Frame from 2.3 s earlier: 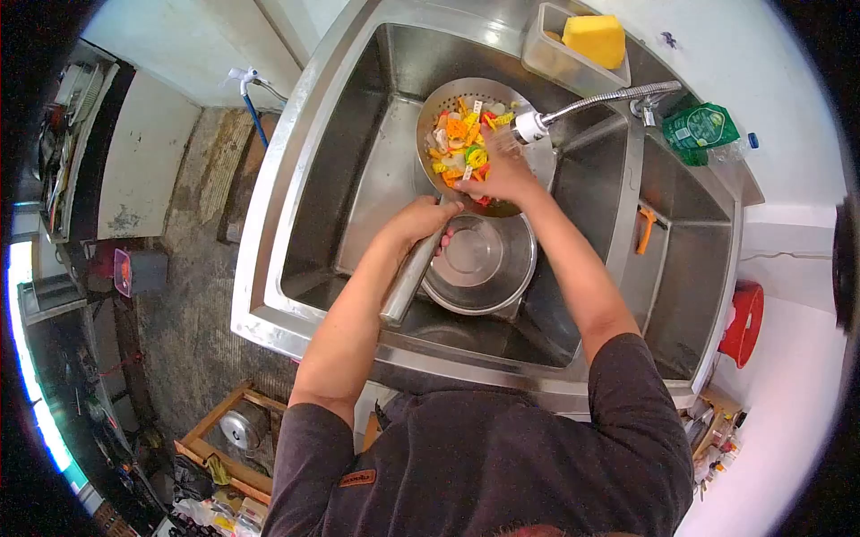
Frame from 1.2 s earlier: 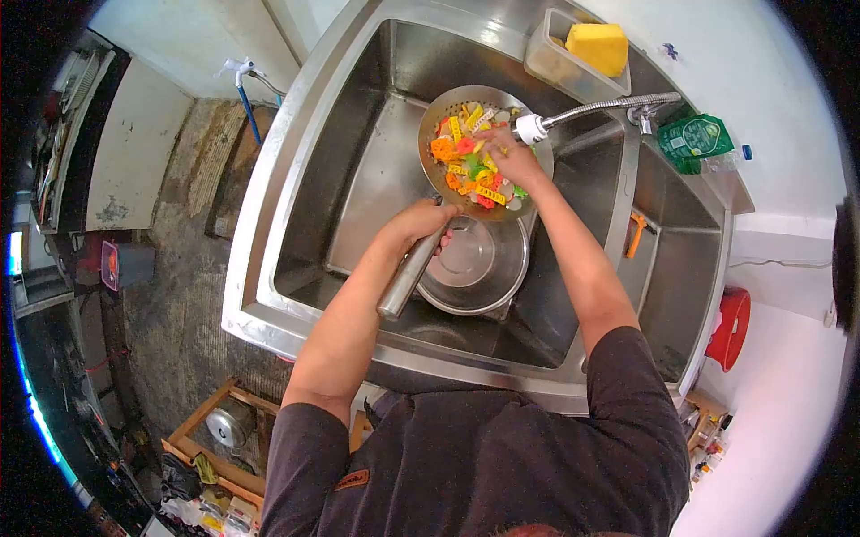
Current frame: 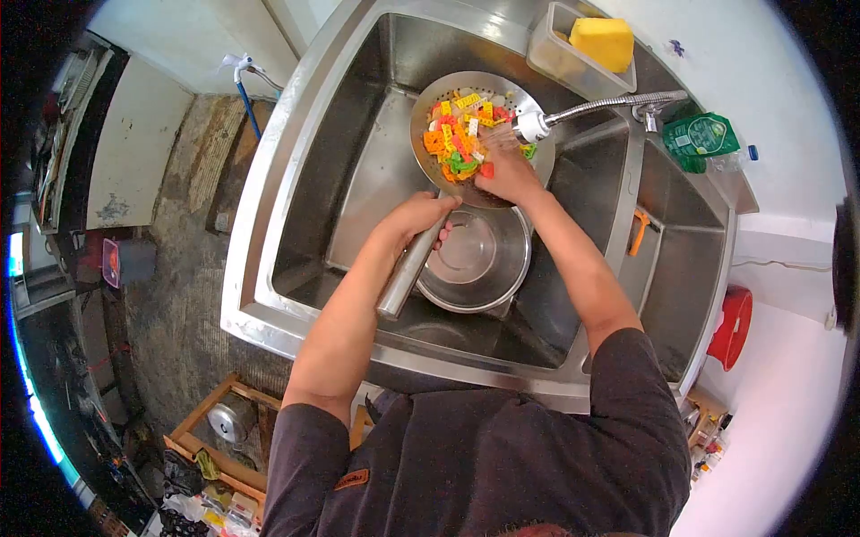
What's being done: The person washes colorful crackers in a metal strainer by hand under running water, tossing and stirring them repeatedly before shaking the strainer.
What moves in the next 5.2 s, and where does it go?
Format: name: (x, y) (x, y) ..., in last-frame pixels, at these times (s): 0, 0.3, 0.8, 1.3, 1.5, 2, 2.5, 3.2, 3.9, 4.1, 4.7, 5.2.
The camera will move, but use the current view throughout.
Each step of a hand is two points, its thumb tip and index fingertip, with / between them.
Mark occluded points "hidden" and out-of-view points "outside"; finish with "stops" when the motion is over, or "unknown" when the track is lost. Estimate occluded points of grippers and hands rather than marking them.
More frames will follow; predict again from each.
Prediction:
metal strainer with long handle: (478, 141) (477, 141) (480, 143) (487, 143) (491, 146) (490, 146) (493, 150) (499, 149) (495, 149) (497, 152) (501, 152) (489, 144)
pile of colorful crackers: (473, 137) (469, 138) (465, 144) (475, 148) (482, 151) (485, 157) (485, 160) (493, 157) (490, 160) (490, 162) (490, 156) (479, 143)
left hand: (462, 200)/(452, 209) (462, 202)/(453, 209) (463, 201)/(452, 208) (466, 205)/(455, 213) (468, 205)/(457, 214) (469, 205)/(458, 214) (473, 208)/(460, 214) (475, 209)/(462, 216) (472, 208)/(461, 218) (473, 211)/(461, 221) (475, 211)/(464, 219) (471, 203)/(461, 212)
right hand: (478, 173)/(485, 125) (485, 155)/(484, 126) (466, 165)/(483, 123) (453, 152)/(469, 120) (485, 146)/(491, 123) (474, 158)/(468, 134) (465, 154)/(476, 125) (486, 140)/(488, 117) (465, 159)/(464, 138) (464, 169)/(462, 145) (480, 161)/(503, 123) (490, 179)/(502, 140)

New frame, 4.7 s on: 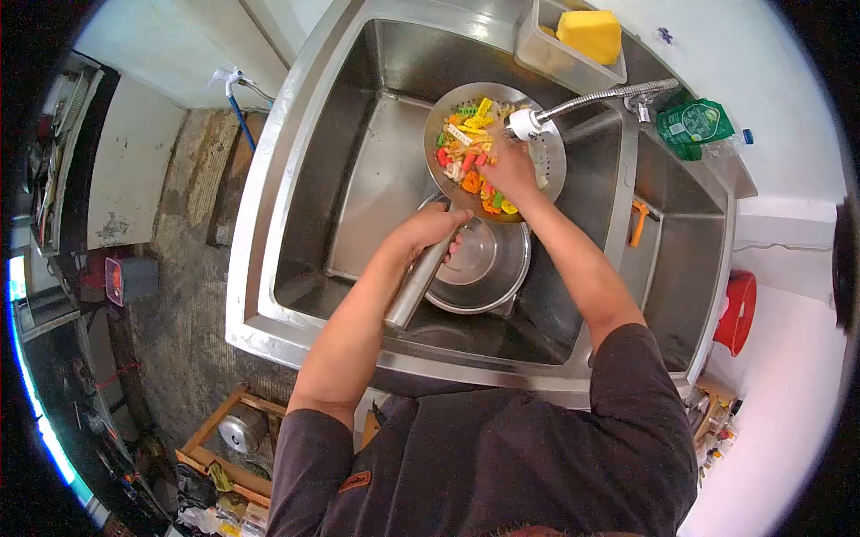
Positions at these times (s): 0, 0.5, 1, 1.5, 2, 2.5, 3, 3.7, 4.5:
pile of colorful crackers: (484, 156) (472, 144) (471, 143) (470, 145) (480, 156) (482, 172) (491, 170) (490, 163) (475, 157)
right hand: (475, 161)/(495, 122) (485, 179)/(495, 140) (488, 162)/(501, 149) (487, 161)/(492, 140) (477, 112)/(485, 103) (448, 162)/(453, 130) (457, 158)/(466, 135) (475, 170)/(472, 145) (489, 177)/(506, 140)

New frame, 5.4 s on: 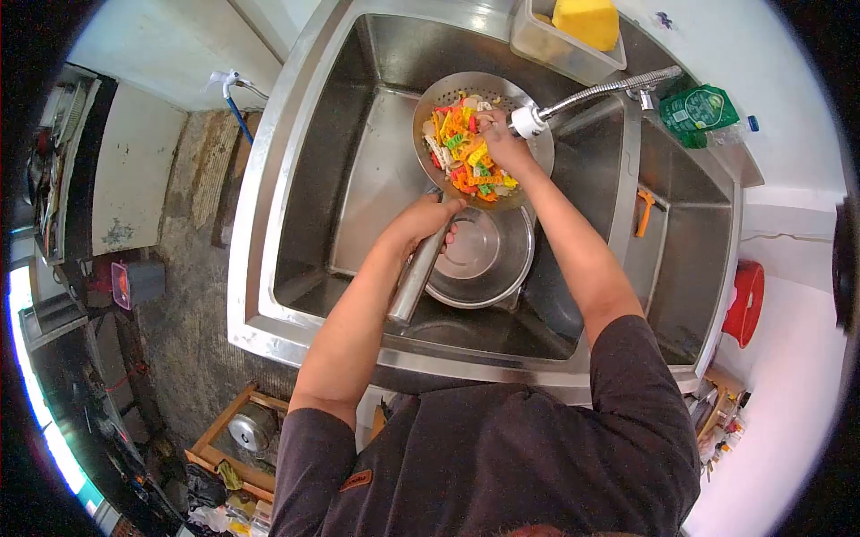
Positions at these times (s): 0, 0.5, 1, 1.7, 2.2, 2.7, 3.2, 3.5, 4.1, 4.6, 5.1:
pile of colorful crackers: (470, 148) (470, 144) (465, 140) (471, 131) (474, 136) (470, 144) (482, 157) (486, 155) (491, 151) (485, 146) (478, 144)
right hand: (476, 119)/(483, 115) (490, 110)/(491, 114) (483, 173)/(488, 124) (482, 171)/(501, 123) (498, 130)/(503, 111) (476, 120)/(479, 107) (463, 139)/(466, 128) (457, 155)/(450, 133) (462, 169)/(445, 136) (490, 147)/(483, 128) (485, 166)/(504, 124)

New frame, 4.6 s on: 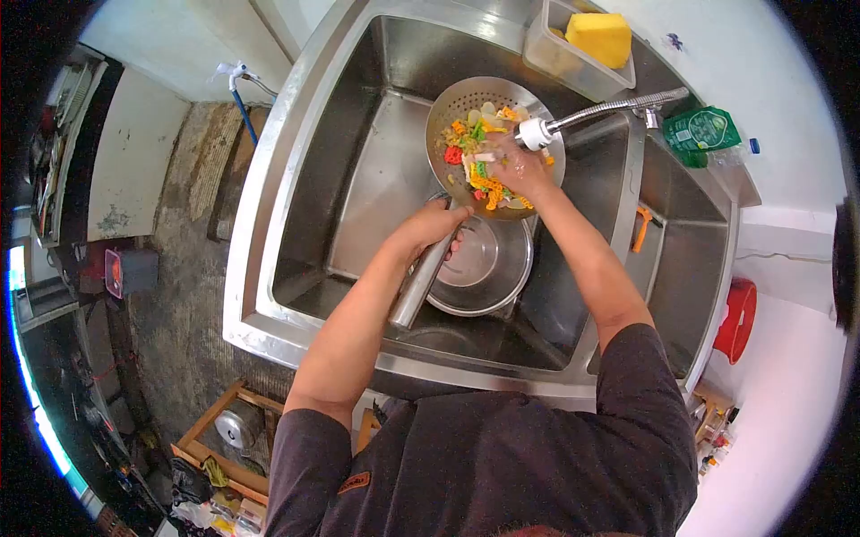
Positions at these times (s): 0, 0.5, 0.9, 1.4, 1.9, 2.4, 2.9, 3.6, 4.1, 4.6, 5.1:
metal strainer with long handle: (496, 148) (493, 145) (491, 143) (495, 149) (490, 145) (483, 161) (483, 183) (477, 176) (481, 177) (484, 178) (472, 176)
pile of colorful crackers: (492, 156) (485, 153) (478, 148) (477, 144) (476, 140) (473, 156) (473, 169) (465, 174) (466, 179) (462, 184) (468, 190)
left hand: (474, 210)/(464, 218) (473, 208)/(465, 215) (471, 210)/(464, 216) (475, 211)/(464, 218) (471, 208)/(464, 216) (466, 221)/(463, 235) (444, 244)/(436, 253) (438, 233)/(428, 242) (443, 235)/(432, 242) (444, 238)/(437, 240) (455, 234)/(456, 240)
right hand: (496, 157)/(491, 138) (490, 175)/(511, 134) (489, 149)/(500, 120) (481, 180)/(493, 125) (486, 154)/(496, 138) (508, 162)/(511, 148) (526, 161)/(529, 147) (461, 145)/(479, 123) (461, 147)/(477, 123) (458, 175)/(470, 135) (446, 163)/(457, 133)

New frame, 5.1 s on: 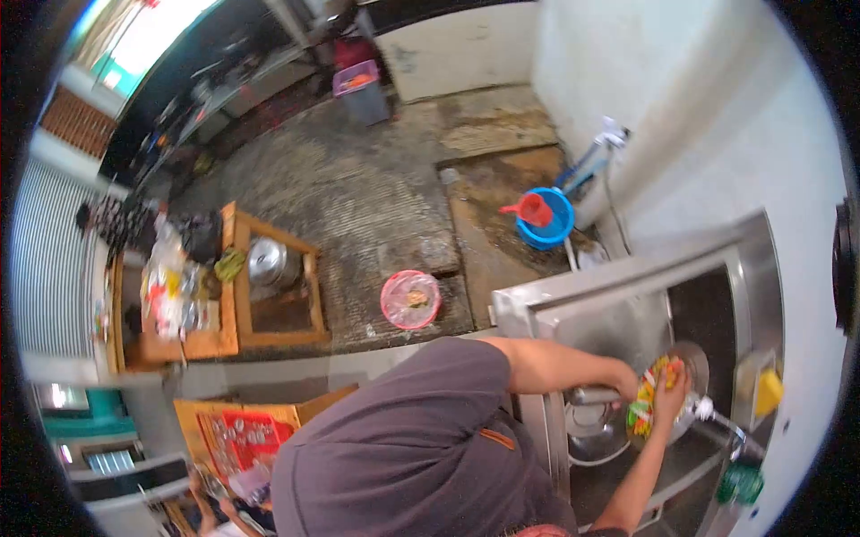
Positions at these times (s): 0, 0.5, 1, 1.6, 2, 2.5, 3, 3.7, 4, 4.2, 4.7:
metal strainer with long handle: (668, 393) hidden hidden hidden hidden (678, 380) (678, 393) stops
pile of colorful crackers: (654, 395) (660, 391) (658, 385) (663, 380) (665, 378) (670, 370) (668, 383) (667, 376) (672, 378) stops
right hand: (665, 372)/(683, 364) (679, 372)/(693, 362) (649, 381)/(681, 362) (657, 387)/(686, 375) (657, 379)/(682, 371) (663, 383)/(685, 369) (664, 383)/(685, 378) (654, 405)/(679, 391) (674, 398)/(689, 389) (662, 392)/(692, 388) (675, 400)/(689, 389)

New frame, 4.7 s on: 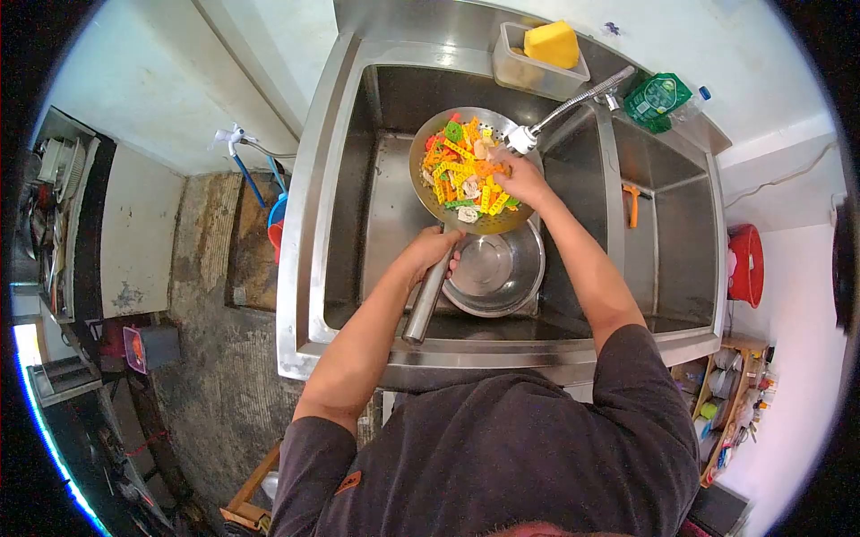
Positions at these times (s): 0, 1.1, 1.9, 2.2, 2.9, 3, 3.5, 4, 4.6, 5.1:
metal strainer with long handle: (476, 170) (483, 176) (499, 189) (504, 188) (500, 184) (501, 187) (495, 190) (486, 176) (476, 169) (466, 166)
pile of colorful crackers: (466, 169) (472, 180) (487, 193) (494, 192) (497, 189) (502, 190) (490, 197) (475, 176) (461, 165) (456, 164)
left hand: (464, 232)/(460, 240) (467, 236)/(461, 243) (474, 243)/(466, 251) (478, 244)/(468, 252) (478, 243)/(470, 250) (478, 243)/(470, 250) (474, 247)/(468, 252) (471, 235)/(465, 243) (464, 229)/(459, 238) (456, 226)/(451, 233)
right hand: (493, 176)/(490, 152) (468, 171)/(477, 157) (463, 200)/(464, 156) (480, 177)/(487, 150) (469, 191)/(468, 169) (465, 195)/(461, 174) (501, 221)/(509, 171) (488, 175)/(491, 150) (483, 180)/(484, 146) (484, 169)/(485, 151)

